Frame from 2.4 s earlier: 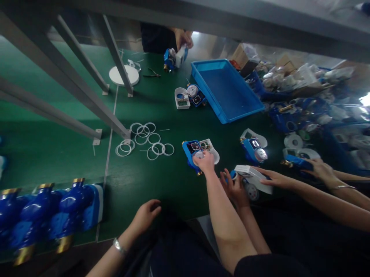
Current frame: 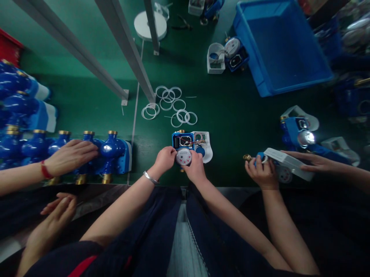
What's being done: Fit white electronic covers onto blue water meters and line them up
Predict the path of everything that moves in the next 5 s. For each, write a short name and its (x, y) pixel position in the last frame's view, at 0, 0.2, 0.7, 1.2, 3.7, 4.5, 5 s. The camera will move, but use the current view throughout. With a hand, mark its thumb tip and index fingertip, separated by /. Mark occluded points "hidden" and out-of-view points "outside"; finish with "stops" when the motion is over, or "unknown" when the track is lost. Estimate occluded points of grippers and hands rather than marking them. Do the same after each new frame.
left hand: (175, 152)/(176, 156) (178, 157)/(178, 161) (181, 161)/(178, 157) (193, 157)/(192, 162) (172, 166)/(174, 169) (182, 150)/(182, 149) (180, 150)/(181, 152)
right hand: (245, 167)/(246, 160) (247, 166)/(246, 160) (234, 173)/(235, 157) (240, 173)/(240, 164) (194, 144)/(192, 146) (193, 153)/(191, 151) (192, 153)/(189, 152)

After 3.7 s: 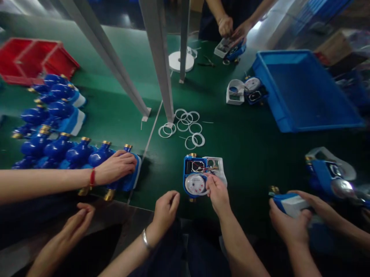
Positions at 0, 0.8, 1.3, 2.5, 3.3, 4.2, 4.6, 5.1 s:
white electronic cover with blue lid: (216, 170) (215, 173) (214, 173) (218, 178) hidden (223, 182) (218, 171) (215, 171)
left hand: (180, 195)/(181, 198) (193, 178)/(192, 176) (190, 177)/(190, 178) (203, 146)/(201, 148) (194, 158)/(194, 159) (194, 171)/(197, 167) (195, 173)/(199, 168) (200, 173)/(201, 163)
right hand: (208, 174)/(203, 174) (205, 183)/(201, 179) (203, 183)/(200, 180) (224, 178)/(227, 169) unknown

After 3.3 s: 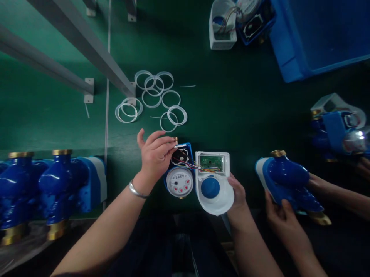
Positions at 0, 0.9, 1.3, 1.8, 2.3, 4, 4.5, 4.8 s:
white electronic cover with blue lid: hidden (222, 174) (213, 159) (208, 161) (204, 163) (200, 164) (195, 162) (194, 163)
left hand: (175, 145)/(175, 147) (178, 166)/(180, 159) (181, 167)/(184, 158) (188, 165)/(187, 150) (180, 158)/(183, 151) (184, 147)/(189, 147) (178, 157)/(187, 148) (178, 153)/(184, 148)

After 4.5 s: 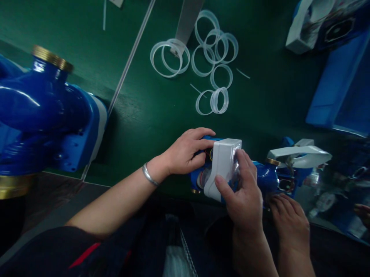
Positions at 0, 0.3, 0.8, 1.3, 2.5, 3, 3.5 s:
blue water meter with dial: (202, 171) (200, 170) (199, 164) (199, 165) (205, 234) hidden (118, 175)
white electronic cover with blue lid: (223, 168) (223, 169) (222, 169) (219, 166) (214, 209) hidden (150, 174)
left hand: (206, 154)/(220, 147) (206, 148)/(216, 146) (206, 154)/(207, 150) (202, 152)/(207, 131) (213, 159)/(210, 161) unknown
right hand: (217, 175)/(236, 150) (215, 176)/(235, 150) (213, 176)/(234, 152) (207, 175)/(229, 150) (282, 203)/(265, 184) unknown

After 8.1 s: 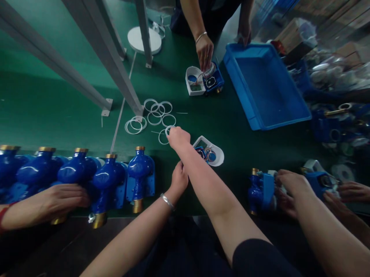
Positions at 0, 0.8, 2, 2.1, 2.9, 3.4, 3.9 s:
blue water meter with dial: (195, 156) (186, 175) (188, 175) (188, 175) (199, 177) (195, 174) (190, 173)
white electronic cover with blue lid: (209, 152) (205, 166) (206, 162) (207, 163) (209, 164) (218, 170) (209, 179)
translucent plastic ring: (171, 133) (188, 188) (187, 186) (187, 186) (193, 185) (189, 185) (185, 185)
left hand: (188, 164)/(189, 161) (175, 169)/(172, 163) (183, 178)/(182, 178) (182, 178)/(182, 179) (198, 160)/(197, 159) (188, 155)/(186, 154) (184, 160)/(188, 162)
right hand: (172, 136)/(172, 135) (199, 176)/(194, 176) (199, 174)/(199, 173) (200, 172)/(201, 175) (213, 165)/(215, 158) (224, 175)/(228, 164) (239, 188)/(237, 177)

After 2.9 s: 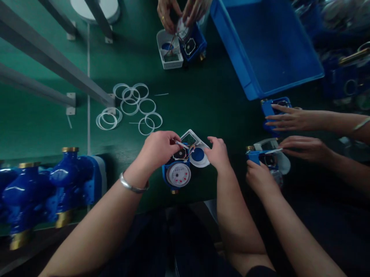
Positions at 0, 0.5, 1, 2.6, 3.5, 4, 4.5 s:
blue water meter with dial: (177, 168) (175, 166) (171, 166) (170, 170) (160, 167) (160, 169) (162, 171)
white electronic cover with blue lid: (196, 148) (207, 155) (200, 166) (195, 158) (178, 165) (179, 166) (174, 166)
translucent plastic ring: (179, 175) (176, 176) (170, 177) (172, 182) (162, 179) stops
left hand: (182, 146)/(181, 145) (170, 142)/(170, 142) (167, 149)/(172, 150) (175, 162)/(168, 148) (164, 171)/(162, 167) (163, 159)/(164, 160) (162, 156)/(163, 160)
right hand: (205, 148)/(206, 140) (216, 158)/(220, 144) (234, 169)/(231, 157) (207, 160)/(204, 141) (179, 175)/(183, 147) (179, 175)/(184, 148) (174, 142)/(170, 134)

